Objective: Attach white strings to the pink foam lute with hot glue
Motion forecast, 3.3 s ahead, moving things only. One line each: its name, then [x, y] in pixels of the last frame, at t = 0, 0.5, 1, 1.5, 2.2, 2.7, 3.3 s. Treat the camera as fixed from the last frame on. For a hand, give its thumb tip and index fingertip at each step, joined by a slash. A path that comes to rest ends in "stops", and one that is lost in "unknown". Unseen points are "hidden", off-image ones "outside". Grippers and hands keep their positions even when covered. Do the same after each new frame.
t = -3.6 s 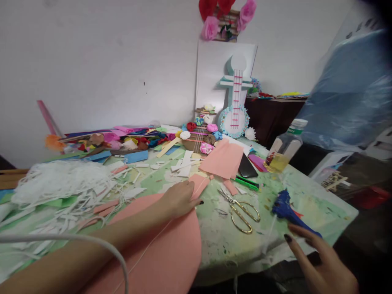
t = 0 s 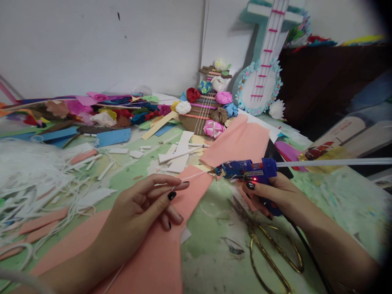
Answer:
pink foam lute: [153, 253] [153, 253] [154, 252] [154, 252] [146, 268] stops
white string: [171, 191] [171, 191] [172, 191] [172, 191] [170, 195] [170, 209] [175, 214]
blue hot glue gun: [253, 173] [253, 173] [254, 173] [253, 173] [281, 162] [276, 163] [280, 163]
left hand: [176, 193]/[179, 185] [176, 191]/[179, 183] [176, 192]/[179, 183] [175, 192]/[178, 184] [173, 195]/[181, 186] [177, 201]/[192, 185] [179, 209]/[192, 206]
right hand: [247, 186]/[253, 195] [246, 187]/[248, 194] [248, 186]/[250, 193] [246, 187]/[247, 194] [271, 176]/[263, 179] [267, 176]/[259, 181] [267, 176]/[261, 180]

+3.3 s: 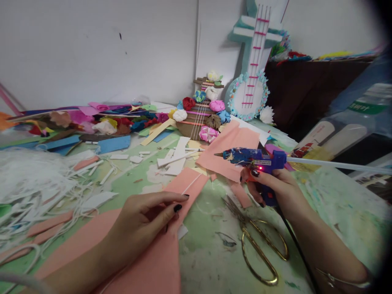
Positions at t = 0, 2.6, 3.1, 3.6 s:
pink foam lute: [150, 255] [124, 293] outside outside
white string: [173, 209] [123, 270] [114, 275] [113, 275]
blue hot glue gun: [257, 161] hidden [343, 229] [343, 229]
left hand: [176, 204]/[188, 202] [177, 216]/[176, 220] [177, 218]/[172, 223] [172, 212]/[170, 219]

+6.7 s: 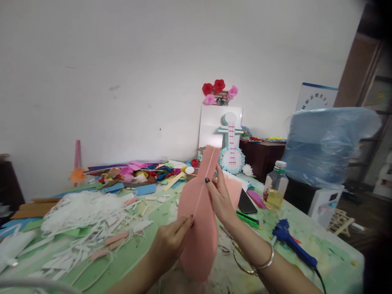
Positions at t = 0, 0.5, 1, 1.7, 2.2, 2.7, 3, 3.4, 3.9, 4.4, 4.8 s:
pink foam lute: [199, 220] [203, 215] [203, 216] [206, 205] [200, 205] [199, 208] [198, 207] [199, 208] [201, 208] [200, 207] [202, 202]
white string: [198, 203] [211, 208] [210, 214] [209, 211] [205, 208] [207, 213] stops
left hand: [188, 227]/[195, 219] [191, 245]/[202, 229] [188, 256]/[200, 245] [184, 244]/[182, 250] [179, 235]/[171, 241] [177, 236]/[170, 244] [176, 235]/[170, 242] [176, 235]/[170, 243] [179, 235]/[173, 244] stops
right hand: [208, 179]/[215, 160] [220, 184]/[221, 173] [223, 185]/[225, 177] [236, 178]/[238, 171] [242, 171]/[236, 174] [251, 174]/[245, 177] [253, 170]/[243, 174] [250, 172]/[245, 175] [232, 184]/[231, 182] [223, 202]/[225, 186] [225, 199]/[227, 186]

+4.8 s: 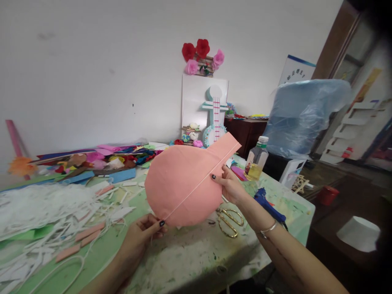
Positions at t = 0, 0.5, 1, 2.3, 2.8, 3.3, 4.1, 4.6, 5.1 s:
pink foam lute: [187, 183] [187, 182] [178, 174] [174, 191] [177, 194] [176, 198] stops
white string: [192, 192] [189, 191] [174, 184] [163, 203] [180, 209] [183, 216] [179, 224] [179, 234] [179, 240]
blue hot glue gun: [267, 204] [267, 204] [267, 204] [267, 204] [267, 204] [267, 204] [271, 199] [232, 216] [201, 236]
left hand: [164, 220]/[158, 227] [160, 218]/[158, 220] [141, 202]/[139, 207] [150, 231]/[156, 238] [178, 227]/[176, 229] [183, 231]/[183, 230] [180, 234]/[172, 242] [181, 246]/[178, 253] [181, 256]/[183, 258]
right hand: [211, 177]/[213, 164] [209, 175]/[211, 169] [199, 175]/[200, 171] unknown

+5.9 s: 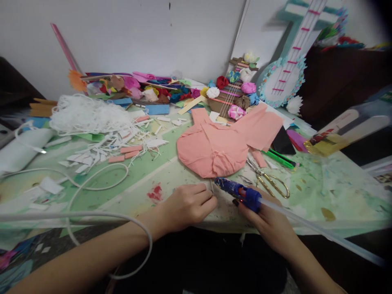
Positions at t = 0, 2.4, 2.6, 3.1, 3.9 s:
white string: [212, 187] [216, 168] [217, 169] stops
blue hot glue gun: [243, 194] hidden [273, 191] [279, 191] [280, 191]
left hand: [212, 203]/[212, 204] [215, 170]/[217, 175] [218, 179]/[221, 183] [217, 168]/[219, 171] [217, 172]/[220, 175]

